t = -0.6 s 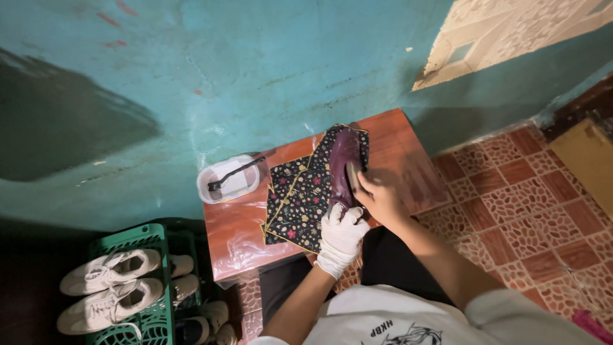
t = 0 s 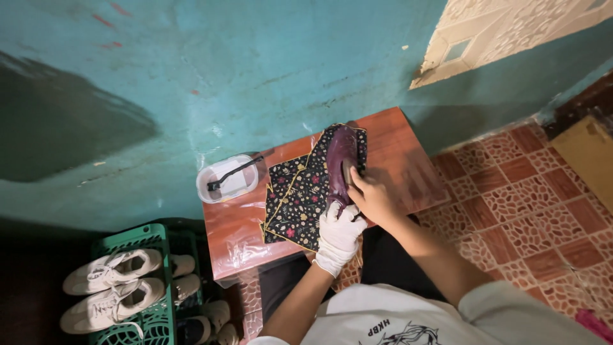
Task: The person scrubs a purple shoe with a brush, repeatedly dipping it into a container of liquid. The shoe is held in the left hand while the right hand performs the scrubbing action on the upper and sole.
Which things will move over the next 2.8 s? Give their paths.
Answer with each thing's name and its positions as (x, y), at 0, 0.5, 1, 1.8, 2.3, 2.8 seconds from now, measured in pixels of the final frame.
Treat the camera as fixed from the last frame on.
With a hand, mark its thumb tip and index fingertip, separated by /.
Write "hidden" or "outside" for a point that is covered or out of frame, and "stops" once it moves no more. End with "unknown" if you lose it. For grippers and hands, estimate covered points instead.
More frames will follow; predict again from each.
left hand: (360, 213)/(361, 226) (361, 214)/(363, 223) (359, 214)/(363, 223) (358, 214)/(362, 224) (362, 213)/(363, 224) (359, 227)/(365, 220)
right hand: (349, 189)/(349, 169) (357, 193)/(348, 174) (354, 184)/(346, 175) (354, 179)/(366, 172) (353, 197)/(357, 184) (361, 181)/(361, 176)

